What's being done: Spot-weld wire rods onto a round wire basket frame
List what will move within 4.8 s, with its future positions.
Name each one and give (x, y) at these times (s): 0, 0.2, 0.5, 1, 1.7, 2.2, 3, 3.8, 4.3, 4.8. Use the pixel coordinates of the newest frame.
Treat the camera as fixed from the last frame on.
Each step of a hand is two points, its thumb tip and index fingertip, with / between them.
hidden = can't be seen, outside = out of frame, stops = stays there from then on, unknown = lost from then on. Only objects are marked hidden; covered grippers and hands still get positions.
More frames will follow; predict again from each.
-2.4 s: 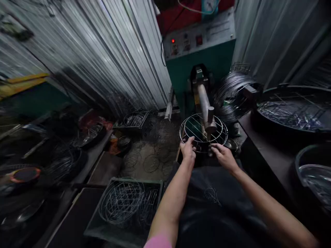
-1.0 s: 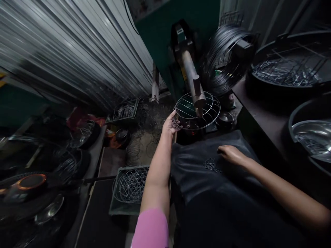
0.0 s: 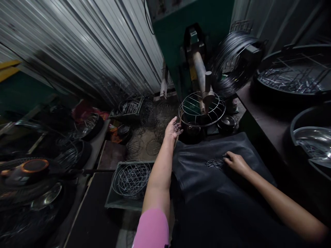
short wire rods: (224, 156) (230, 161) (235, 157) (232, 172) (228, 172) (234, 163) (232, 162) (208, 120) (209, 118) (209, 117)
right hand: (225, 158)/(224, 159) (229, 157)/(231, 158) (234, 158)/(235, 157) (230, 170)/(228, 169) (228, 175)/(229, 175) (231, 163)/(232, 164) (229, 160)/(232, 162) (208, 121)/(206, 122) (209, 119)/(207, 121) (210, 117)/(208, 119)

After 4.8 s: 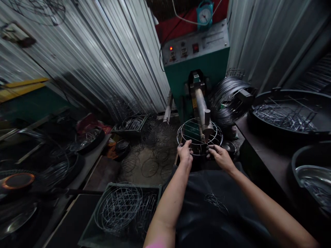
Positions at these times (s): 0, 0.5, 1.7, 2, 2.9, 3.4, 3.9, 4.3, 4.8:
short wire rods: (207, 147) (226, 155) (220, 161) (206, 153) (207, 147) (208, 145) hidden hidden hidden
short wire rod: hidden hidden hidden hidden hidden hidden hidden (212, 195) (235, 193)
left hand: (191, 138)/(184, 143) (190, 139)/(184, 145) (185, 141)/(179, 145) (189, 143)/(182, 146) (190, 140)/(182, 144) (191, 140)/(184, 145) (182, 134)/(181, 139) (185, 134)/(181, 140) (183, 137)/(179, 142)
right hand: (208, 148)/(206, 148) (226, 155)/(223, 152) (221, 159)/(217, 158) (206, 154)/(204, 154) (208, 148)/(205, 148) (208, 146)/(205, 147) (235, 192)/(232, 190) (218, 197)/(215, 199) (237, 198)/(233, 199)

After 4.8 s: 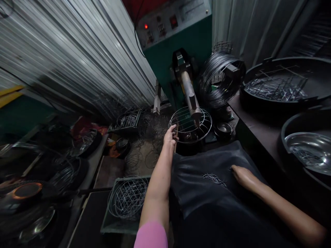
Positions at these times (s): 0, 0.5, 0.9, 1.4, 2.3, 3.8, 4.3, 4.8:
short wire rod: (231, 169) (219, 153) (200, 137) (200, 135) (200, 128) hidden hidden hidden
right hand: (233, 172)/(230, 174) (218, 155)/(216, 156) (199, 137)/(199, 139) (200, 134)/(200, 136) (199, 129)/(200, 131) unknown

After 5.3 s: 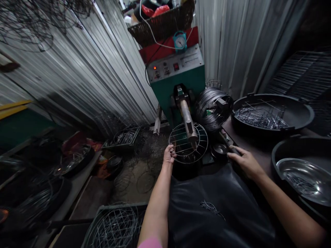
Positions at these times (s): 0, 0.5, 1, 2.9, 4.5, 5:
round wire basket frame: (188, 143) (187, 148) (187, 145) (186, 152) hidden (182, 151)
long metal file: (230, 145) (259, 185) (218, 151) hidden hidden hidden
short wire rods: hidden hidden hidden (209, 199) (217, 204) (223, 201)
left hand: (173, 145)/(171, 146) (172, 152)/(171, 153) (172, 149)/(171, 148) (173, 157)/(172, 164) unknown
right hand: (229, 152)/(227, 147) (262, 195)/(257, 189) (220, 152)/(219, 148) (212, 203)/(210, 200) (222, 206)/(220, 209) (226, 206)/(224, 209)

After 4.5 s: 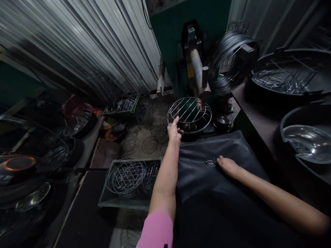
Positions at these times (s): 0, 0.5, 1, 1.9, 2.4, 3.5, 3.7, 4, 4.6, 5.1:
round wire basket frame: hidden (189, 114) (189, 114) (192, 113) (192, 112) (194, 109) stops
short wire rods: (217, 161) (222, 160) (227, 156) (246, 151) (242, 149) (206, 118) (207, 116) (206, 118) (206, 115) (206, 113)
right hand: (221, 163)/(218, 165) (224, 163)/(222, 165) (232, 157)/(230, 160) (247, 153)/(244, 153) (243, 151)/(241, 154) (206, 116)/(204, 119) (207, 116)/(205, 118) (206, 118)/(205, 119) (206, 115)/(205, 117) (205, 113)/(204, 116)

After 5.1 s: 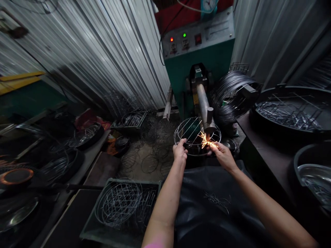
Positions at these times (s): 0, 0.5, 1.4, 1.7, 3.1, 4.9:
short wire rod: hidden hidden hidden hidden (228, 197) (242, 183)
left hand: (186, 138)/(181, 143) (186, 140)/(181, 146) (187, 138)/(182, 143) (187, 137)/(182, 143) (179, 132)/(176, 135) (179, 143)/(173, 147)
right hand: (209, 144)/(208, 145) (215, 150)/(211, 148) (209, 146)/(206, 146) (209, 144)/(207, 144) (233, 201)/(230, 201) (243, 183)/(240, 183)

